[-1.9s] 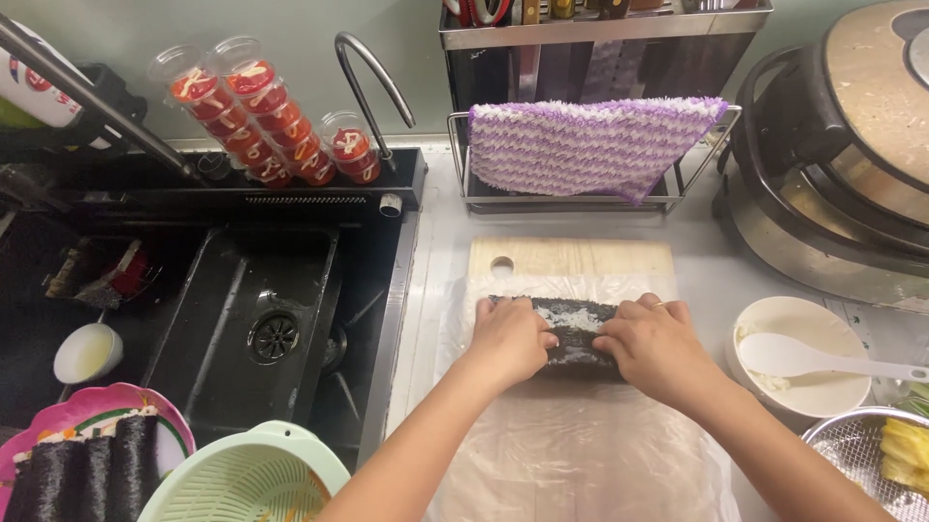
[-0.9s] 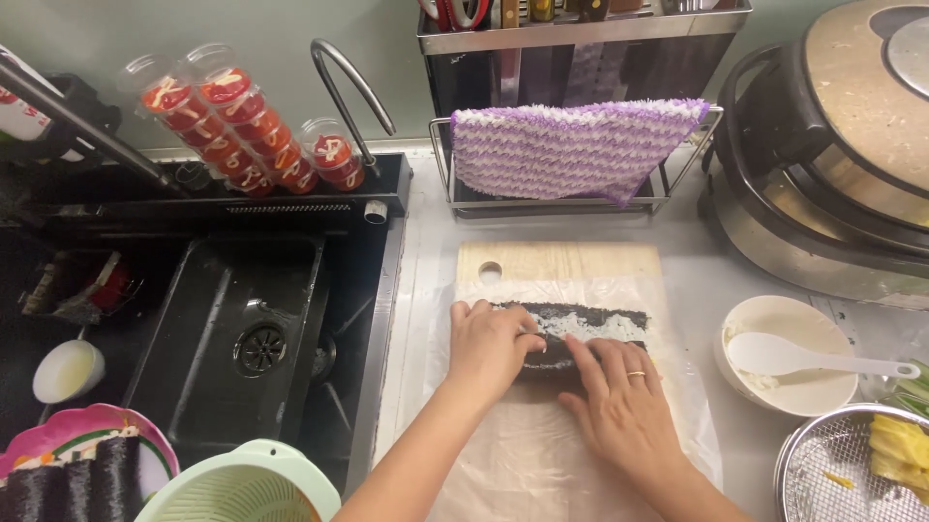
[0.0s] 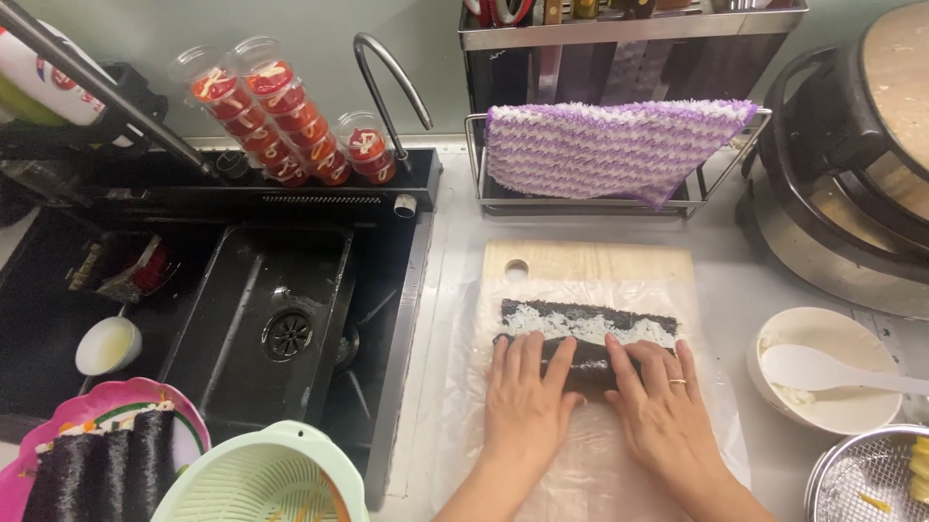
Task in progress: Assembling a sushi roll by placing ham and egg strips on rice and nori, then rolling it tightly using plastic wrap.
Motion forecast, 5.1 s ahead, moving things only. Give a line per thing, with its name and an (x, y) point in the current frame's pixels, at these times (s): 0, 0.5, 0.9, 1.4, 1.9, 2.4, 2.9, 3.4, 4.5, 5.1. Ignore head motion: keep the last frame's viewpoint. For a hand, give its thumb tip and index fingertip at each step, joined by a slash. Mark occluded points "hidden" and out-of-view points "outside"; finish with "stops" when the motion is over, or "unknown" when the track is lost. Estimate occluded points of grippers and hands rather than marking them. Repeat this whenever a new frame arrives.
left hand: (578, 394)/(570, 341) (582, 395)/(555, 345) (587, 411)/(581, 354) (604, 387)/(572, 345) (593, 403)/(577, 346) (589, 376)/(579, 341) (588, 383)/(576, 336) (588, 408)/(585, 347) (600, 366)/(587, 325) (544, 357)/(565, 325)
right hand: (613, 392)/(611, 339) (605, 394)/(611, 345) (601, 407)/(605, 357) (613, 382)/(611, 345) (601, 400)/(598, 346) (608, 386)/(596, 334) (601, 385)/(594, 338) (598, 399)/(594, 353) (602, 378)/(593, 313) (619, 374)/(600, 318)

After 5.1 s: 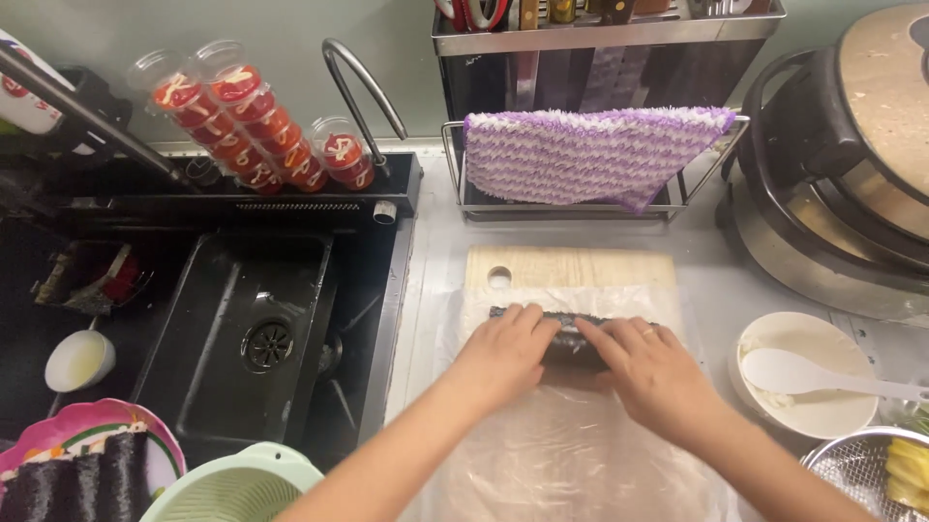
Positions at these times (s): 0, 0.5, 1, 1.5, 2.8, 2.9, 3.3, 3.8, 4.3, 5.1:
nori sushi roll: (572, 342) (575, 323) (587, 425) (585, 437) (582, 434) (581, 436) stops
white rice paddle: (816, 376) (816, 376) (816, 376) (816, 376) (705, 396) (681, 410) (681, 390) (677, 389) (642, 387) (582, 398)
left hand: (529, 363)/(549, 330) (529, 342)/(554, 304) (569, 462)/(580, 415) (559, 487)/(573, 443) outside/(628, 454) outside/(635, 458) outside/(634, 453) outside/(636, 451) outside/(634, 449) (630, 461)/(632, 451)
right hand: (604, 377)/(584, 322) (629, 348)/(594, 296) (639, 466)/(601, 414) (598, 459)/(578, 457) (714, 394)/(718, 395) (691, 409)/(698, 404) (690, 383)/(697, 384) (692, 377)/(698, 386) (652, 381)/(659, 385) (595, 393)/(594, 398)

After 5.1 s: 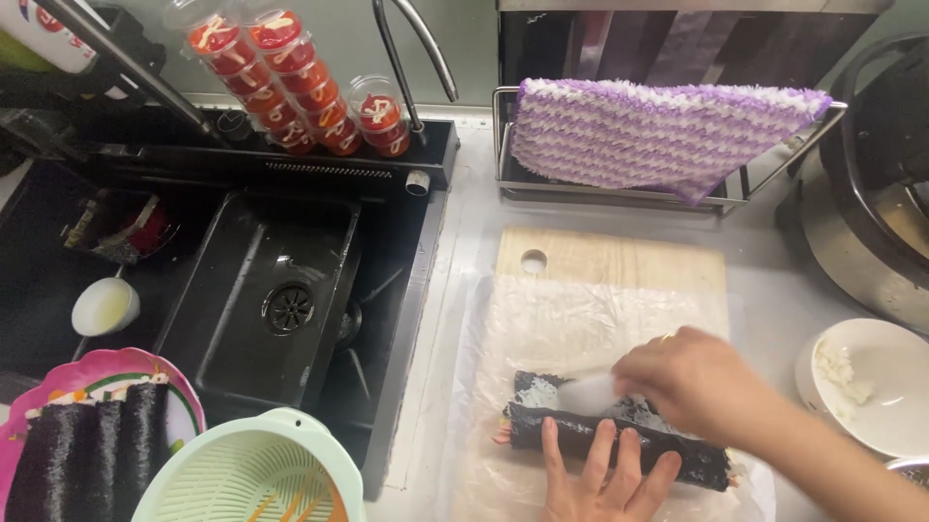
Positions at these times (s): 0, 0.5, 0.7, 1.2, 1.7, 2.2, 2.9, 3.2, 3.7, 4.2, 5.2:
nori sushi roll: (613, 434) (613, 436) (614, 433) (614, 429) (613, 425) (613, 421) (620, 422) (624, 423) (620, 422) (622, 426) (631, 430)
white rice paddle: (613, 389) (588, 376) (598, 361) (608, 370) (644, 390) (691, 378) (739, 402) (714, 389) (611, 371) (608, 382) (768, 404)
left hand: (665, 459)/(671, 449) (665, 460)/(668, 446) (664, 452)/(668, 442) (660, 451)/(670, 435) (648, 503)/(672, 427) (643, 503)/(674, 427) (645, 455)/(672, 433) (647, 448)/(675, 435) (643, 463)/(650, 429) (620, 444)/(650, 421) (592, 337)/(609, 338)
right hand: (628, 384)/(627, 390) (599, 368)/(626, 379) (611, 352)/(627, 366) (628, 363)/(623, 363) (662, 388)/(658, 395) (704, 379)/(706, 370) (772, 404)/(759, 400) (741, 391)/(726, 382) (625, 372)/(622, 360) (626, 379)/(633, 383) (779, 425)/(770, 399)

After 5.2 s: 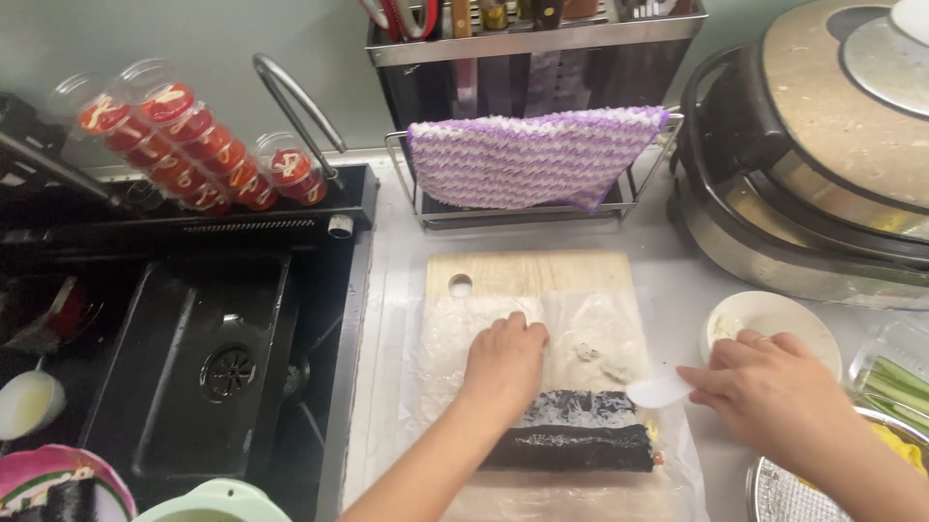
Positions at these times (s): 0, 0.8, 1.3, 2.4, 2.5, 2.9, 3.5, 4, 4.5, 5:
nori sushi roll: (563, 434) (563, 434) (563, 434) (563, 434) (539, 441) (550, 460) (543, 422) (541, 413) (541, 440) (540, 433)
white rice paddle: (682, 387) (845, 382) (786, 384) (783, 374) stops
clear plastic wrap sheet: (552, 418) (552, 418) (552, 418) (533, 402) (536, 400) (545, 377) (544, 374) (544, 370) (539, 376) (553, 377)
left hand: (521, 353)/(538, 351) (782, 351)/(754, 343) (548, 340)/(550, 339) outside outside/(557, 466) (552, 483)/(551, 426) (540, 443)/(534, 399) (568, 447)/(545, 392) (562, 502)/(569, 438) (549, 468)/(544, 413)
right hand: (698, 404)/(688, 382) (863, 390)/(859, 377) (795, 372)/(798, 376) (626, 421)/(626, 415) (634, 445)/(627, 447) (554, 481)/(581, 419) (578, 447)/(577, 401) (560, 457)/(565, 386) (607, 396)/(613, 397) (553, 468)/(551, 421)

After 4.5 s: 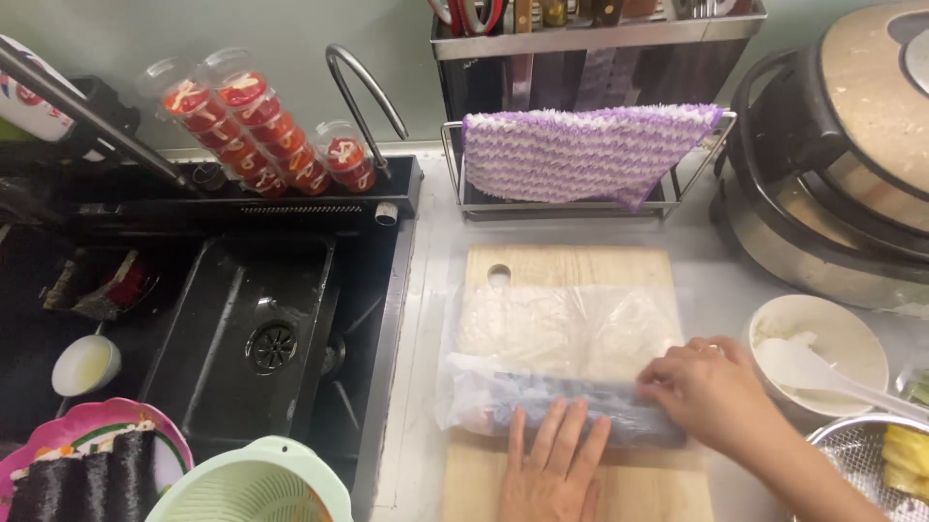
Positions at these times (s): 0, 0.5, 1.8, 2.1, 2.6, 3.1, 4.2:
nori sushi roll: (584, 412) (585, 406) (591, 395) (586, 389) (582, 402) (584, 386) (585, 361)
clear plastic wrap sheet: (572, 365) (587, 364) (582, 356) (576, 351) (574, 355) (580, 346) (577, 337)
left hand: (593, 484)/(605, 421) (583, 450)/(580, 396) (589, 455)/(580, 389) (598, 421)/(570, 363) (589, 472)/(595, 405) (593, 419)/(581, 367) (573, 410)/(572, 348)
right hand: (641, 388)/(646, 390) (588, 447)/(587, 402) (621, 437)/(614, 388) (604, 419)/(603, 356) (615, 338)/(616, 339) (590, 423)/(593, 369) (612, 409)/(591, 349)

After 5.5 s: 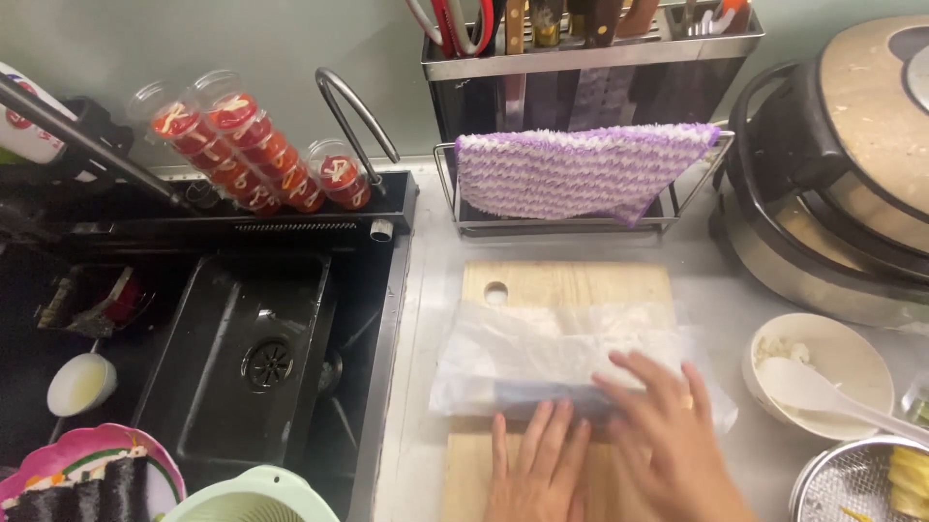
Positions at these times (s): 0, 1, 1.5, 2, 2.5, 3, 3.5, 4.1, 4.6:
nori sushi roll: (584, 400) (590, 427) (580, 352) (599, 400) (560, 424) (569, 386) (582, 414) stops
clear plastic wrap sheet: (575, 365) (594, 454) (594, 454) (605, 450) (583, 377) (578, 356) (583, 372) (579, 371) (581, 381)
left hand: (584, 481)/(582, 418) (578, 444)/(597, 411) (583, 376)/(598, 326) (610, 426)/(604, 398) (551, 338)/(574, 322) (537, 350)/(566, 330) (528, 324)/(567, 300) (581, 432)/(548, 372) (583, 445)/(571, 389)

